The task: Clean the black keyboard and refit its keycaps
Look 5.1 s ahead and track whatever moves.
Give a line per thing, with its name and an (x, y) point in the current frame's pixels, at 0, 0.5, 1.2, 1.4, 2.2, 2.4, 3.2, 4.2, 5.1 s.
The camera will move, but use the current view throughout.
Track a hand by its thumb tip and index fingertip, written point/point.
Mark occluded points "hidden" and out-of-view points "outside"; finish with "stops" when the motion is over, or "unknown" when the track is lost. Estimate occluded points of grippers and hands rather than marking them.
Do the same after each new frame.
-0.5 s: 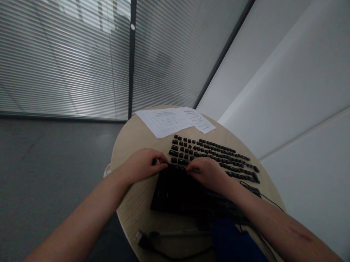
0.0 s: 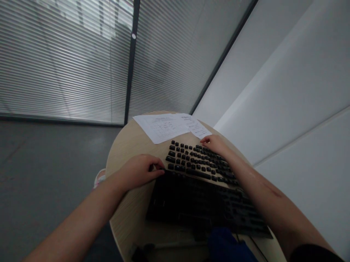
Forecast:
black keycap: (202, 143) (197, 144) (192, 176) (191, 178) (191, 179) (191, 179) hidden hidden hidden
black keycap: (201, 147) (201, 147) (201, 147) (201, 147) (201, 147) (201, 147) (207, 145) (199, 169) (196, 179)
right hand: (203, 144)/(200, 143) (200, 146)/(198, 145) (195, 178)/(191, 178) (194, 179)/(189, 179) (192, 178)/(187, 180) (192, 178)/(188, 180) (209, 148)/(205, 147) (201, 169)/(198, 169) (201, 182)/(195, 183)

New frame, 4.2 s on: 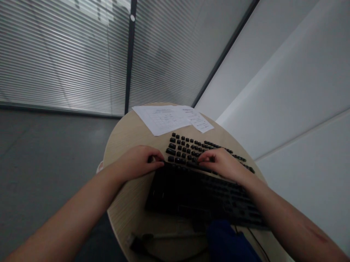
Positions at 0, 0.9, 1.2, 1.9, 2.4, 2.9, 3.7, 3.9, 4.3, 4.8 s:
black keycap: (199, 162) (196, 172) (196, 172) (191, 172) hidden hidden hidden hidden hidden hidden
black keycap: (206, 142) (206, 142) (206, 142) (206, 142) (206, 142) (207, 138) (212, 168) stops
right hand: (201, 162)/(198, 162) (201, 174)/(195, 175) (199, 174)/(194, 175) (192, 174)/(178, 171) (211, 140)/(207, 138) (207, 139)/(205, 138) (205, 176)/(202, 174) (204, 175)/(201, 172) (204, 174)/(197, 171) (203, 174)/(198, 175)

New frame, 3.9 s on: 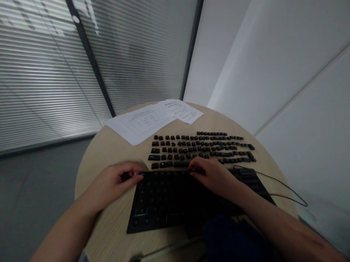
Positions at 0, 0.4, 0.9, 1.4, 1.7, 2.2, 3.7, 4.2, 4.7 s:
black keycap: (199, 133) (199, 133) (199, 133) (199, 133) (199, 133) (197, 131) (194, 171) stops
right hand: (194, 174)/(190, 172) (193, 174)/(186, 172) (192, 173)/(187, 176) (191, 174)/(188, 177) (202, 148)/(198, 148) (201, 133)/(197, 130) (199, 175)/(186, 159) stops

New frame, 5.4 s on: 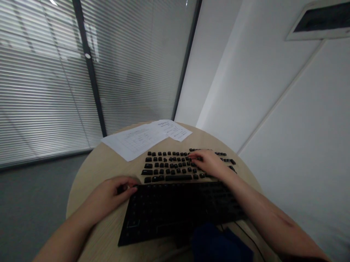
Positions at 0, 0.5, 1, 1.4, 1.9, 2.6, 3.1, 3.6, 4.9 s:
black keycap: (191, 150) (190, 148) (191, 156) (190, 182) (190, 184) (189, 184) (189, 184) (189, 184) hidden
right hand: (193, 159)/(188, 157) (193, 150)/(189, 148) (192, 159)/(190, 156) (194, 184)/(191, 182) (194, 186)/(189, 184) (193, 187)/(186, 184) (192, 185)/(182, 180) (192, 185)/(180, 177) (175, 195)/(172, 190)

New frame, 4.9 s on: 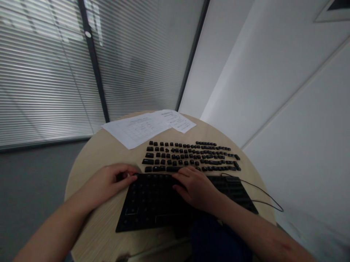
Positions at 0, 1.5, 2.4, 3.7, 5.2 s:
black keycap: (197, 143) (194, 141) (198, 177) (196, 178) hidden
black keycap: (201, 143) (201, 143) (201, 143) (201, 143) (199, 151)
right hand: (175, 187)/(173, 180) (198, 143)/(198, 142) (203, 179)/(202, 179) (201, 180)/(194, 178) (203, 154)/(199, 151)

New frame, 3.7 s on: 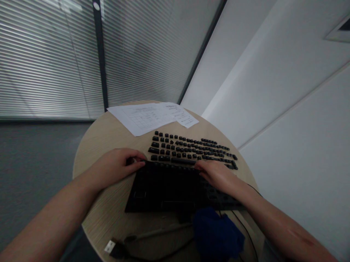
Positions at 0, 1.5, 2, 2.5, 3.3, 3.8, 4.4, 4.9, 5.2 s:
black keycap: (202, 140) (204, 146) (209, 169) (205, 171) (204, 171) hidden hidden hidden hidden
black keycap: (206, 140) (206, 140) (206, 140) (206, 140) (206, 140) (206, 140) (205, 139) (215, 147) (213, 165)
right hand: (202, 173)/(195, 171) (206, 149)/(202, 146) (210, 170)/(208, 160) (205, 173)/(203, 162) (205, 174)/(200, 161) (215, 141)/(211, 140) (207, 141)/(205, 139) (214, 150)/(213, 146) (213, 168)/(208, 160)

